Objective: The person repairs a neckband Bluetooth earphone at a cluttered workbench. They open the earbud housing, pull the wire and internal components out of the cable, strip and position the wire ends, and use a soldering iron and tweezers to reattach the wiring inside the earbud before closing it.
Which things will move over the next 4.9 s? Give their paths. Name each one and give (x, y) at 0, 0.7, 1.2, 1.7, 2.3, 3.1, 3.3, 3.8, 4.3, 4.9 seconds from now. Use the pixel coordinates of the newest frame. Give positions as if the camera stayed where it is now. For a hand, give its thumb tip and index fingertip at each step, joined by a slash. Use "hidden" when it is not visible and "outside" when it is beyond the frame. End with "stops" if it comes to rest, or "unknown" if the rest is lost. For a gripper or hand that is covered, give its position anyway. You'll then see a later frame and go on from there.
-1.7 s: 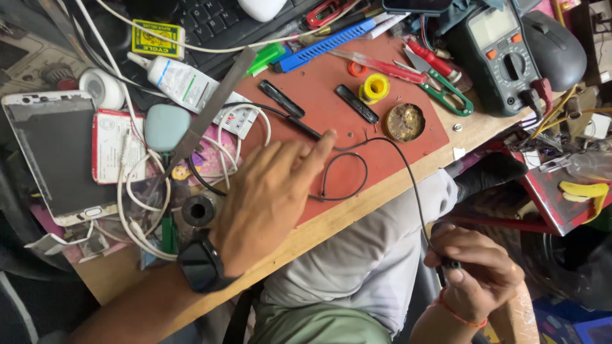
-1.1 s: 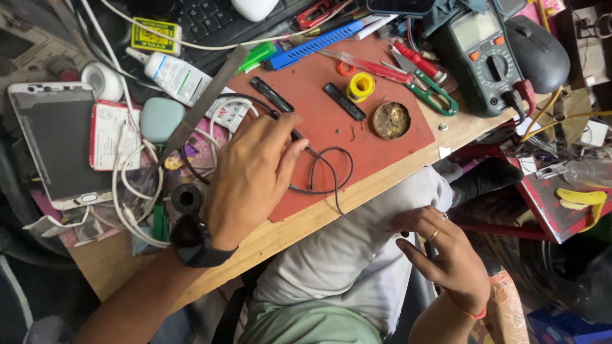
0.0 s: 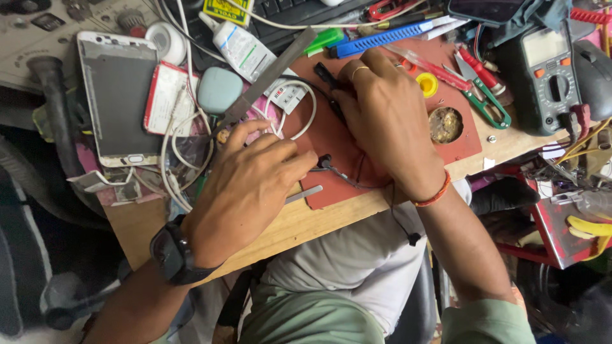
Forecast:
black neckband Bluetooth earphone: (338, 115) (355, 102) (379, 83) (385, 78) (375, 82) (376, 79) (377, 84) (385, 90) (373, 94) (378, 93)
black plastic housing half: (327, 77) (363, 136) (400, 149) (392, 160) (407, 159) (401, 151) (407, 148) (383, 157) (355, 153) (349, 166)
left hand: (290, 174)/(312, 154) (304, 171)/(315, 157) (328, 162)/(345, 149) (341, 158)/(358, 136) (340, 155)/(353, 136) (340, 148)/(347, 121) (340, 132)/(309, 112) (344, 135)/(348, 105) (334, 148)/(342, 132) (330, 143)/(335, 127)
right hand: (338, 94)/(346, 81) (373, 140)/(376, 129) (409, 153)/(428, 137) (380, 161)/(388, 145) (381, 157)/(396, 142) (389, 149)/(394, 140) (385, 149)/(399, 136) (370, 162)/(380, 145) (370, 157)/(392, 138) (364, 165)/(369, 148)

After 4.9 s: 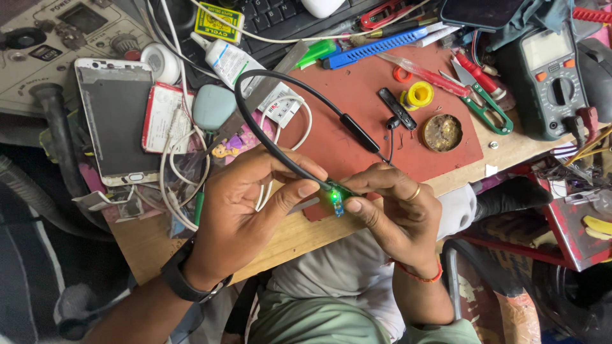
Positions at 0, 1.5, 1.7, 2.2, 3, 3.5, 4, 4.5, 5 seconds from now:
black plastic housing half: (342, 188) (344, 178) (326, 179) (344, 171) (340, 164) (339, 178) (324, 187) (324, 183) (313, 178)
left hand: (310, 188)/(316, 172) (305, 178)/(296, 154) (301, 174)/(293, 150) (300, 163)/(290, 144) (299, 158)/(286, 138) (312, 163)/(292, 134) (337, 186)/(291, 144) (339, 187)/(297, 144) (338, 184)/(301, 147)
right hand: (350, 202)/(354, 185) (356, 207)/(395, 178) (367, 198)/(382, 191) (371, 194)/(381, 186) (375, 184)/(382, 176) (370, 184)/(383, 172) (355, 184)/(366, 173) (355, 189)/(366, 173) (358, 176)/(368, 170)

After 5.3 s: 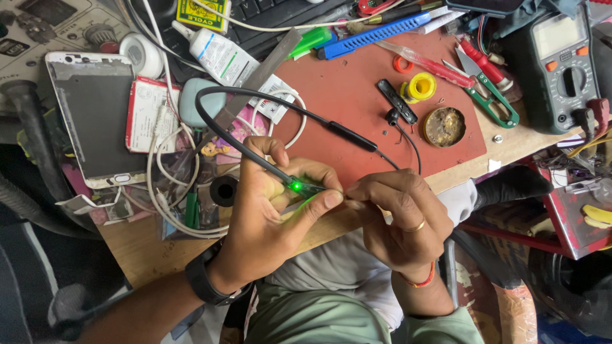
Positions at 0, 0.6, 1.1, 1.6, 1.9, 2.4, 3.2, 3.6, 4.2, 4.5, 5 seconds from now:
black plastic housing half: (306, 194) (304, 194) (301, 190) (301, 189) (310, 192) (313, 192) (334, 193) (345, 188) (337, 183) stops
left hand: (332, 198)/(292, 161) (331, 199)/(288, 161) (330, 192)/(284, 156) (327, 193)/(287, 154) (295, 164)/(291, 145) (290, 169)/(284, 152) (323, 188)/(308, 164) (338, 201)/(340, 179) (334, 195)/(332, 175) stops
right hand: (353, 187)/(366, 185) (357, 188)/(373, 188) (353, 188)/(368, 178) (355, 193)/(367, 183) (350, 208)/(362, 200) (338, 212)/(351, 203) (354, 204)/(354, 190) (372, 203)/(371, 185) (363, 195)/(368, 180) (360, 196)/(366, 182) (357, 196)/(368, 185)

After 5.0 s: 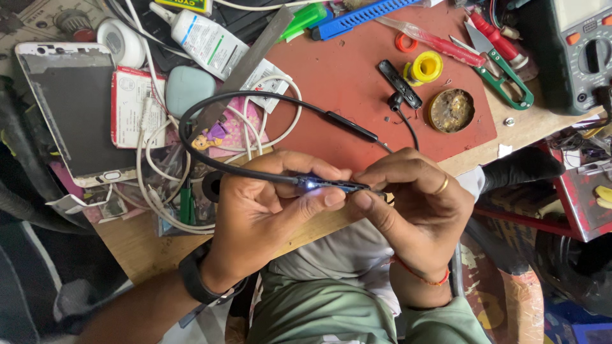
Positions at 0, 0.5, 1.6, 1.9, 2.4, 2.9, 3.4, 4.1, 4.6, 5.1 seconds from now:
black neckband Bluetooth earphone: (351, 126) (354, 123) (339, 136) (329, 147) (329, 154) (343, 158) (329, 183) (304, 206) stops
black plastic housing half: (339, 184) (353, 197) (338, 187) (321, 198) (287, 191) (294, 201) (293, 226) (297, 256) (300, 253) hidden
black plastic housing cover: (400, 84) (400, 84) (400, 84) (400, 84) (400, 84) (400, 84) (416, 86) (391, 169) (370, 177) (340, 180)
left hand: (333, 196)/(332, 174) (339, 215)/(336, 192) (322, 216)/(331, 164) (308, 218)/(319, 172) (271, 196)/(282, 153) (277, 200)/(289, 163) (277, 227)/(288, 176) (276, 254)/(295, 212) (281, 259)/(298, 211) (277, 259)/(288, 200)
right hand: (359, 195)/(370, 182) (364, 207)/(378, 194) (371, 194)/(373, 184) (345, 209)/(356, 201) (419, 173)/(418, 161) (433, 140)/(436, 126) (429, 141)/(439, 135) (403, 250)/(411, 239) (391, 251)/(408, 245) (329, 265)/(351, 292)

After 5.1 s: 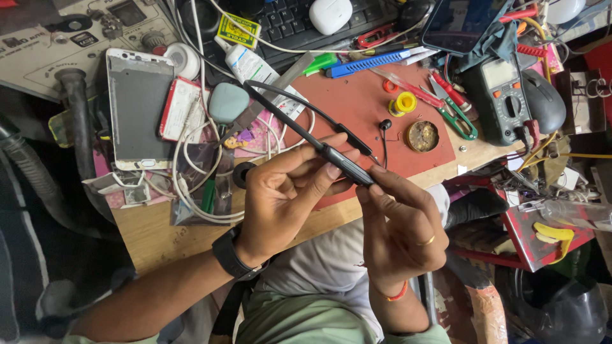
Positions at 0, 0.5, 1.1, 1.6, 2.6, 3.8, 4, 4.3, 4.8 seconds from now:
black neckband Bluetooth earphone: (354, 140) (335, 142) (336, 145) (361, 134) (366, 141) (378, 145) (381, 148) (367, 157) (397, 160)
black plastic housing cover: (348, 166) (344, 159) (347, 167) (352, 179) (348, 172) (357, 178) (353, 174) (314, 159) (343, 131)
left hand: (333, 172)/(341, 136) (326, 173)/(334, 137) (325, 176)/(345, 164) (336, 175)/(356, 169) (335, 164)/(348, 144) (348, 169)/(355, 152) (344, 164)/(352, 147) (301, 153)/(307, 134) (359, 121)/(362, 97)
right hand: (363, 184)/(379, 196) (344, 187)/(358, 182) (347, 188)/(365, 184) (362, 189)/(379, 181) (382, 169)/(367, 161) (393, 179)/(410, 171) (393, 180)/(407, 168) (450, 189)/(455, 183) (503, 222)/(502, 223)

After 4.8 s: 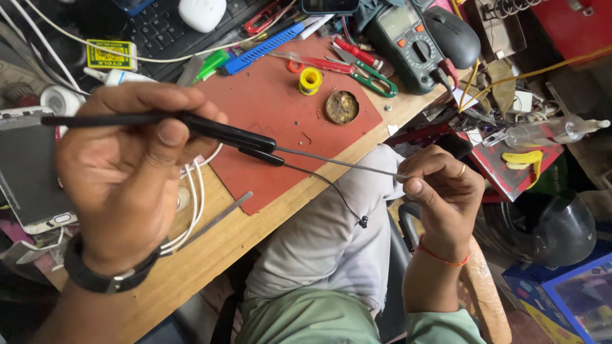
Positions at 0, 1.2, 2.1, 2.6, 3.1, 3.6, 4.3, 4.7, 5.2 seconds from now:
black neckband Bluetooth earphone: (260, 155) (256, 151) (249, 142) (250, 141) (248, 142) (240, 131) (238, 131) (233, 130) (234, 142)
black plastic housing cover: (229, 133) (146, 180) (139, 144) stops
left hand: (176, 132)/(172, 104) (122, 137)/(157, 85) (251, 163)/(234, 106) (253, 165)/(242, 114) (251, 160)/(234, 112) (243, 149)/(227, 104) (242, 151)/(224, 103) (237, 154)/(220, 104) (246, 164)/(220, 118)
right hand: (407, 182)/(410, 182) (306, 279)/(305, 262) (323, 208)/(326, 198) (296, 183)/(290, 167) (269, 160)/(266, 148) (261, 150)/(262, 139) (259, 147)/(260, 142) (244, 131)/(247, 120) (240, 123)/(247, 119)

